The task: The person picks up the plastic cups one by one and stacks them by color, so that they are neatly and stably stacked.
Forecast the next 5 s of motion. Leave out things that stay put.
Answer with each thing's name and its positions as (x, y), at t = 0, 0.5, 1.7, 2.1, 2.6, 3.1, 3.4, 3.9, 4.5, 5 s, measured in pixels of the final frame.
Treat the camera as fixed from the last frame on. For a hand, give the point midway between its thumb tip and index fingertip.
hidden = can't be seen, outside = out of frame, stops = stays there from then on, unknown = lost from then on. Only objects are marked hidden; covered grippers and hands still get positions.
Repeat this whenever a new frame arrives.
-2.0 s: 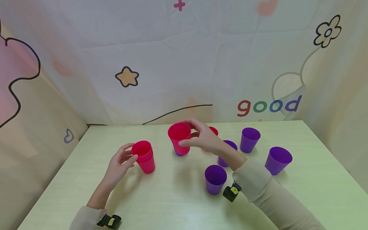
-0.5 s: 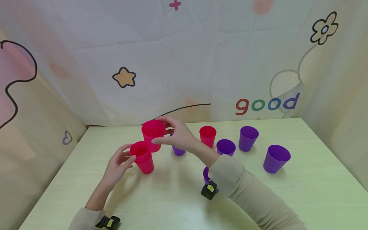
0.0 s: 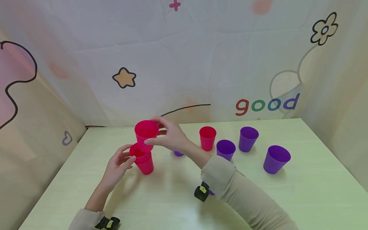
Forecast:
red plastic cup: (147, 135) (142, 135) (140, 144) (140, 145) stops
right hand: (152, 129) (148, 130) (146, 138) (145, 139) (145, 141) (146, 143) (146, 144) (150, 142) (161, 143) (175, 143)

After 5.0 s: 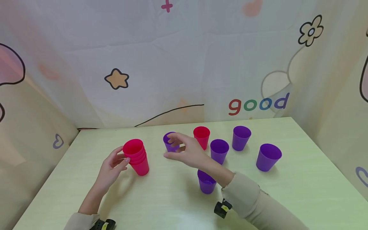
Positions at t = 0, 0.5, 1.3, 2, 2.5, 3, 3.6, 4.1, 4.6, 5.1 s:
red plastic cup: (201, 137) (201, 137) (201, 137) (201, 137) (201, 137) (200, 136) (200, 133) (202, 129) (204, 129) (202, 126)
right hand: (169, 143) (182, 141) (197, 128) (202, 128) (201, 131) (202, 132) (202, 128) (204, 124) (205, 122) (203, 120)

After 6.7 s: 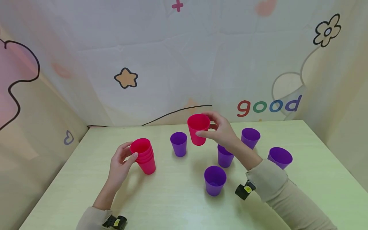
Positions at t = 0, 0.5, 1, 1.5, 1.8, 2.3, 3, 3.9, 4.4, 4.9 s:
red plastic cup: (198, 129) (192, 131) (181, 131) (171, 130) (165, 131) (154, 131) (145, 131) (142, 136) (141, 140) (141, 142)
right hand: (199, 122) (193, 124) (184, 124) (173, 124) (168, 124) (159, 124) (151, 125) (147, 130) (146, 134) (146, 136)

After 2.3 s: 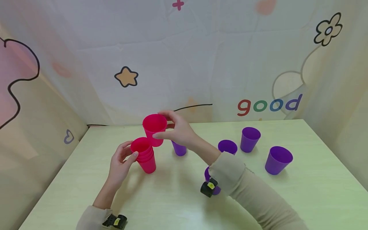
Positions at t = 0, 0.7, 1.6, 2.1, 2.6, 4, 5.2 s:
red plastic cup: (155, 130) (146, 130) (142, 135) (141, 139) (141, 141) (141, 144) (141, 144)
right hand: (160, 124) (151, 124) (147, 129) (147, 133) (146, 135) (146, 139) (158, 140)

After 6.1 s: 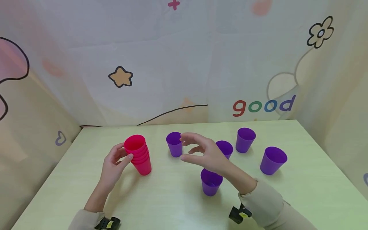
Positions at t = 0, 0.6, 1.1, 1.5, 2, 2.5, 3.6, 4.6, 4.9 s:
left hand: (136, 146) (136, 146) (136, 147) (136, 146) (136, 146) (136, 146) (128, 148) (176, 156) (187, 160)
right hand: (183, 144) (208, 147) (226, 147) (239, 149) (258, 150) (274, 150) (267, 152) (266, 155) (266, 155)

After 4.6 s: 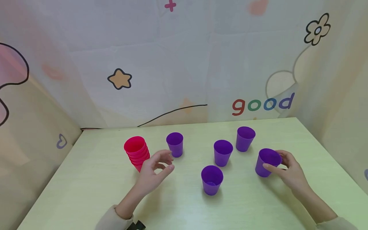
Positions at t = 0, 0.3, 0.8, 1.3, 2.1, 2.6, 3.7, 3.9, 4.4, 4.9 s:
purple plastic cup: (212, 180) (212, 180) (212, 180) (212, 180) (213, 182) (216, 177) (234, 158) (237, 155) (244, 146) (251, 142)
left hand: (176, 156) (187, 160) (204, 165) (211, 169) (213, 174) (216, 170) (233, 153) (235, 149) (240, 141) (248, 137)

